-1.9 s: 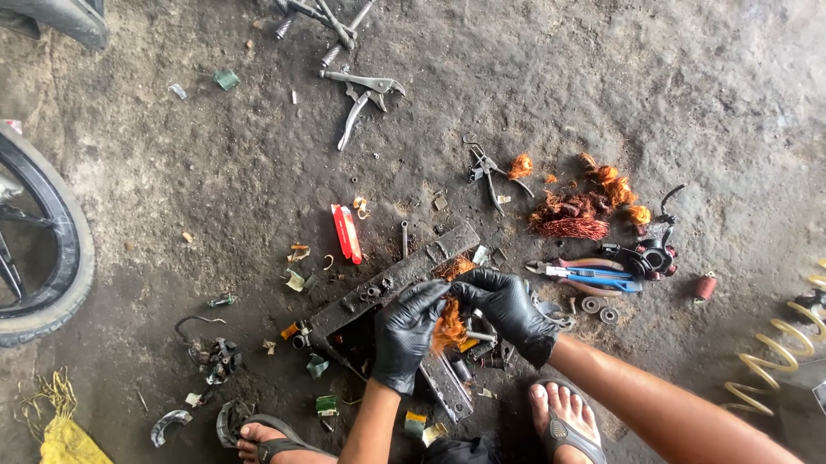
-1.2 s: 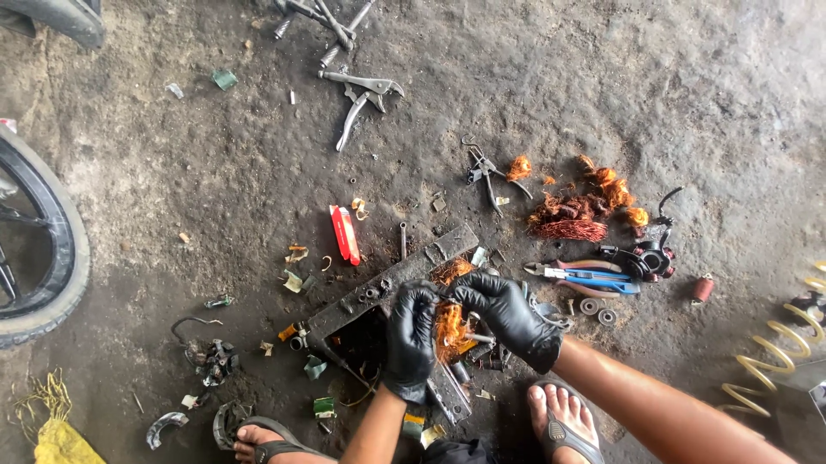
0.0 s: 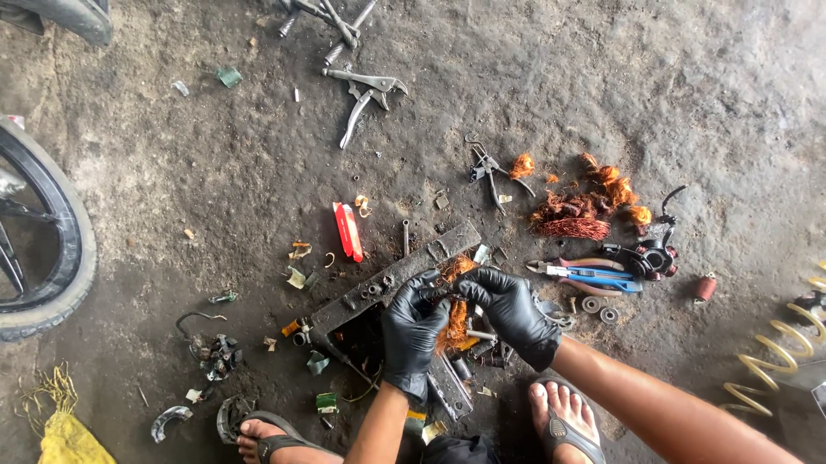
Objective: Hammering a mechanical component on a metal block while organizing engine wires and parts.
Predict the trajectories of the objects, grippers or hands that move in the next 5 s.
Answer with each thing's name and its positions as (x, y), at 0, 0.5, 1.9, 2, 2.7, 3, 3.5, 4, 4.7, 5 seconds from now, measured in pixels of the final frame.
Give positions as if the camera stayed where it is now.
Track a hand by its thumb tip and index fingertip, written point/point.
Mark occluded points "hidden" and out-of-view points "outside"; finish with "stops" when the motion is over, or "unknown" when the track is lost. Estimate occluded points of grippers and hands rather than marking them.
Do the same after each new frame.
small motor armature with tangled copper wire: (453, 322) (454, 316) (448, 309) (451, 318) (444, 305) (450, 319) (449, 318) (448, 306) (454, 317) (439, 294)
left hand: (445, 305)/(436, 273) (448, 304)/(433, 277) (450, 299)/(444, 276) (456, 308)/(452, 285) (448, 302)/(444, 289) (448, 310)/(446, 296) (432, 303)/(434, 295) (417, 303)/(432, 296) (441, 299)/(453, 292) (442, 306)/(439, 294)

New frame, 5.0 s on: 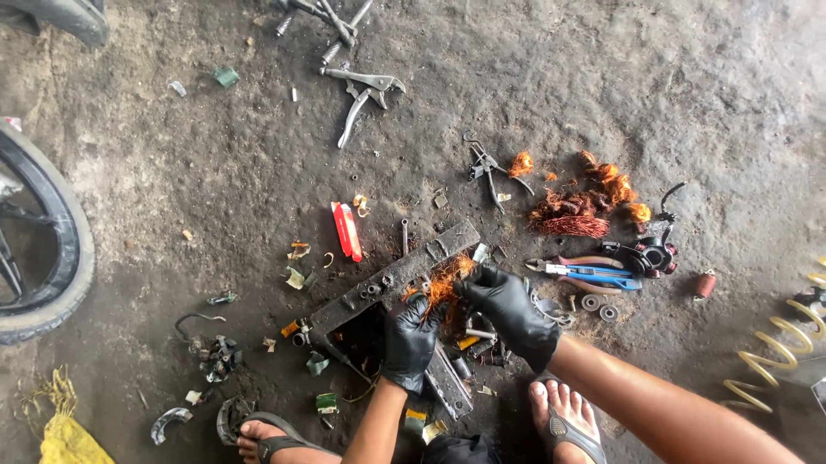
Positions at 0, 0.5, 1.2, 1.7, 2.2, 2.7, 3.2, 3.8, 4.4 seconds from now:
small motor armature with tangled copper wire: (439, 294) (445, 311) (437, 304) (450, 312) (444, 315) (444, 313) (444, 302) (446, 294) (445, 295)
left hand: (442, 306)/(438, 294) (437, 312)/(439, 308) (452, 308)/(429, 267) (433, 314)/(430, 324) (436, 297)/(439, 292) (436, 301)/(439, 298) (437, 309)/(438, 287) (438, 307)/(440, 301) (437, 299)/(434, 294)

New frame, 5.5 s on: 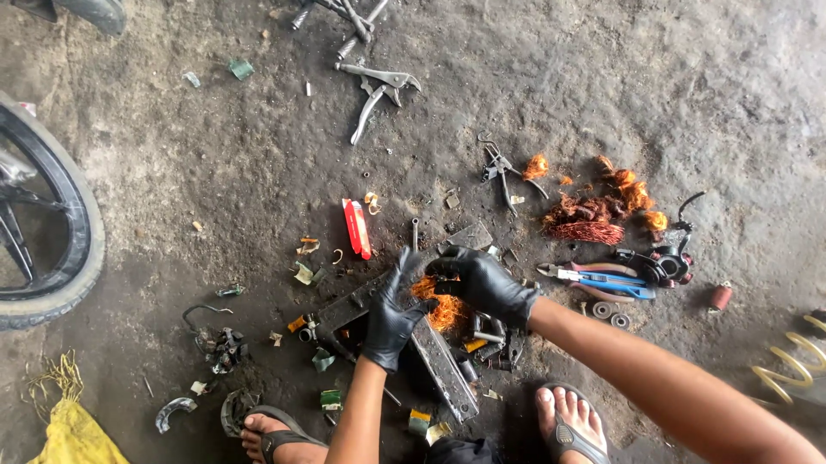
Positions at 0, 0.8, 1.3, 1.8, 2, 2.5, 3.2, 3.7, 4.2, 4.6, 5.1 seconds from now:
steel hammer: hidden hidden hidden (508, 309) (515, 312) (549, 312) (513, 316) (495, 317) (453, 304) (440, 299) (441, 302)
left hand: (437, 299)/(410, 252) (420, 283)/(408, 267) (420, 288)/(407, 275) (454, 319)/(456, 317) (483, 322)/(480, 322) (478, 306)/(482, 302) (423, 266)/(421, 249) (417, 272)/(419, 259) (413, 278)/(415, 270) (415, 274)/(418, 265) (413, 274)/(422, 264)
right hand: (438, 284)/(432, 264) (432, 276)/(423, 265) (436, 276)/(427, 264) (524, 316)/(528, 295) (521, 322)/(520, 295) (539, 321)/(537, 302) (517, 342)/(518, 327) (504, 344)/(504, 333) (479, 329)/(484, 317) (468, 321)/(475, 310) (471, 319)/(474, 311)

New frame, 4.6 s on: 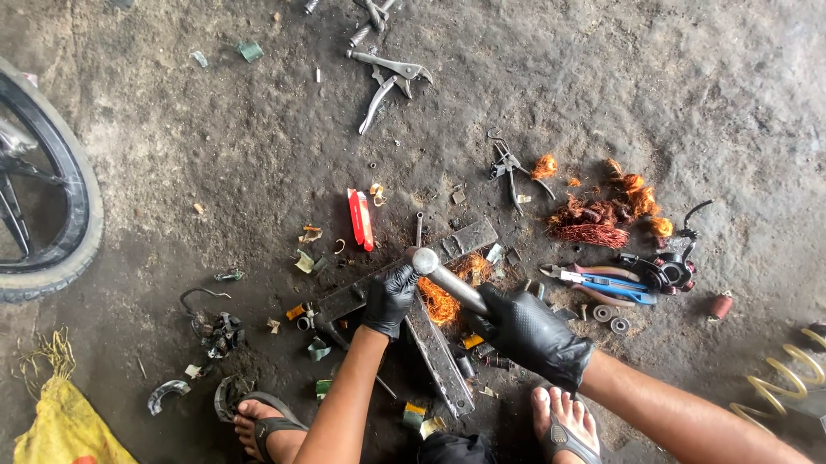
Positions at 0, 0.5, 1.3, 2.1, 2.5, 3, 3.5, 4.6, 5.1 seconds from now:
steel hammer: (461, 291) (462, 288) (466, 290) (471, 298) (467, 293) (461, 290) (476, 302) (481, 305) (476, 298)
right hand: (468, 319)/(475, 309) (471, 318)/(474, 310) (471, 317)/(476, 304) (480, 324)/(486, 318) (475, 323)/(480, 312) (469, 318)/(473, 313) (479, 325)/(480, 326) (484, 331)/(485, 321) (483, 322)/(487, 316)

